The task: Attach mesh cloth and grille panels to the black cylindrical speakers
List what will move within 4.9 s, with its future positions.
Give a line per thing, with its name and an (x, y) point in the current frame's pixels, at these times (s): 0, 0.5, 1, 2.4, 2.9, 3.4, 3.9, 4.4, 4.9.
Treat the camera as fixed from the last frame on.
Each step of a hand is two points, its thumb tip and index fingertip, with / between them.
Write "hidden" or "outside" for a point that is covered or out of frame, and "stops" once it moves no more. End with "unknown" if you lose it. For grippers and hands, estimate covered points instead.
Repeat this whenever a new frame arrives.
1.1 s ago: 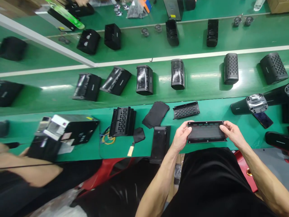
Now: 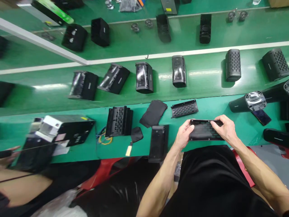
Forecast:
black perforated grille panel: (206, 130) (206, 129) (204, 129) (203, 129) (190, 134) (159, 129) (171, 122) (196, 130) (201, 126)
black mesh cloth: (205, 130) (206, 129) (204, 129) (203, 129) (190, 134) (159, 129) (171, 122) hidden hidden
black cylindrical speaker: (179, 71) (179, 71) (179, 71) (179, 71) (179, 71) (180, 69) (203, 106) (206, 129) (208, 130)
left hand: (195, 125)/(196, 121) (192, 125)/(193, 120) (191, 128)/(192, 119) (188, 131)/(190, 118) (183, 119)/(200, 131) (149, 121)/(172, 121) (153, 121)/(176, 108) (192, 132)/(202, 110) (200, 127)/(205, 107)
right hand: (212, 121)/(214, 123) (215, 121)/(217, 117) (220, 125)/(222, 129) (219, 125)/(221, 127) (197, 112)/(201, 114) (182, 69)/(187, 74) (224, 97)/(199, 101) (209, 126)/(216, 94) (209, 127)/(215, 96)

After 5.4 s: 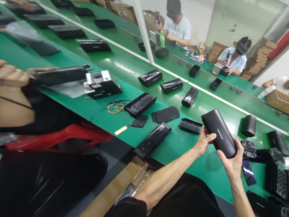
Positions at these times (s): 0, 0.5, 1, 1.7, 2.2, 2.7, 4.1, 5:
black perforated grille panel: (209, 136) (211, 149) (208, 156) (203, 168) (201, 169) (199, 176) (194, 185) (196, 176)
black cylindrical speaker: (219, 133) (219, 140) (213, 139) (206, 158) (205, 160) (202, 166) (198, 175) (197, 171)
left hand: (214, 135)/(212, 126) (208, 134)/(212, 114) (199, 138)/(205, 133) (196, 155)/(194, 137) unknown
right hand: (220, 153)/(238, 139) (227, 157)/(234, 143) (216, 157)/(225, 133) (216, 174)/(224, 157) (219, 175)/(225, 156) (219, 180)/(221, 163) (215, 186)/(215, 172) (214, 176)/(213, 166)

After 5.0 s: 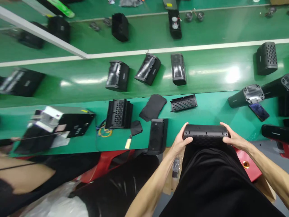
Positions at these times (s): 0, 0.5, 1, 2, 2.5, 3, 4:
black perforated grille panel: (206, 140) (205, 89) (221, 63) stops
black cylindrical speaker: (206, 135) (204, 90) (223, 65) stops
stack of black mesh cloths: hidden hidden hidden (157, 95) (209, 104) stops
black mesh cloth: hidden hidden hidden hidden hidden (207, 106) (185, 107)
left hand: (191, 137)/(187, 122) (175, 111)/(175, 109) (161, 111)/(161, 113) (160, 97)/(162, 97) (212, 116)/(212, 109) (198, 112)/(197, 113) (179, 107)/(176, 108)
right hand: (221, 136)/(219, 123) (214, 98)/(212, 98) (213, 82)/(218, 85) (201, 114)/(204, 116) (214, 123)/(216, 126) (211, 111)/(211, 113) (187, 102)/(192, 104)

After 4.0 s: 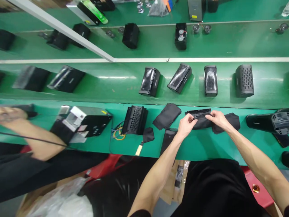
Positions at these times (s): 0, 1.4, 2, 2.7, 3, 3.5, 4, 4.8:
black perforated grille panel: (199, 115) (216, 129) (222, 142) (223, 142) (223, 142) (223, 141) (223, 140) (221, 139)
black mesh cloth: (202, 122) (217, 139) (224, 144) (225, 144) (224, 144) (224, 143) (224, 141) (222, 140)
left hand: (196, 120)/(193, 121) (205, 132)/(199, 132) (214, 139)/(205, 136) (212, 142)/(207, 134) (211, 143)/(207, 134) (211, 142)/(208, 133) (211, 142)/(208, 133) (200, 129)/(205, 132)
right hand: (205, 116)/(209, 118) (231, 133)/(232, 130) (240, 141)/(240, 140) (241, 140)/(240, 141) (240, 139)/(239, 140) (240, 136)/(239, 139) (240, 135)/(238, 137) (239, 132)/(235, 133)

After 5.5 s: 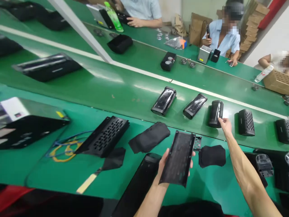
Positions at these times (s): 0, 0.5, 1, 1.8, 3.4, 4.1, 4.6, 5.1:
black cylindrical speaker: (216, 114) (217, 116) (238, 166) (241, 188) (248, 192) (235, 193) (227, 194) (245, 190)
black perforated grille panel: (178, 158) (184, 149) (211, 162) (222, 174) hidden hidden (193, 186) (223, 175)
black mesh cloth: (178, 158) (184, 149) (212, 162) hidden hidden hidden hidden hidden
left hand: (170, 147)/(193, 153) (170, 145)/(195, 143) (202, 162)/(216, 154) (219, 175)/(229, 159) unknown
right hand: (218, 117)/(221, 118) (220, 119)/(220, 115) (241, 174)/(245, 142) (240, 187)/(246, 152) (212, 199)/(212, 198) (210, 196)/(213, 194) (225, 204)/(223, 172) (234, 185)/(243, 155)

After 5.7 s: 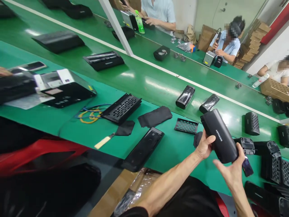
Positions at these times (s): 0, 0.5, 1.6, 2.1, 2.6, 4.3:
black cylindrical speaker: (219, 136) (220, 145) (204, 177) (202, 176) (198, 174) hidden
black perforated grille panel: (211, 152) (213, 156) (202, 190) (200, 183) (198, 174) hidden
black perforated grille panel: (186, 126) (186, 126) (186, 126) (186, 126) (186, 126) (186, 133)
left hand: (215, 138)/(214, 127) (204, 146)/(209, 120) (190, 177)/(188, 156) (191, 164)/(187, 159) (192, 161)/(186, 165) unknown
right hand: (219, 155)/(240, 141) (228, 167)/(236, 146) (218, 194)/(217, 165) (216, 176)/(213, 171) (210, 169)/(210, 172) (195, 128)/(195, 128)

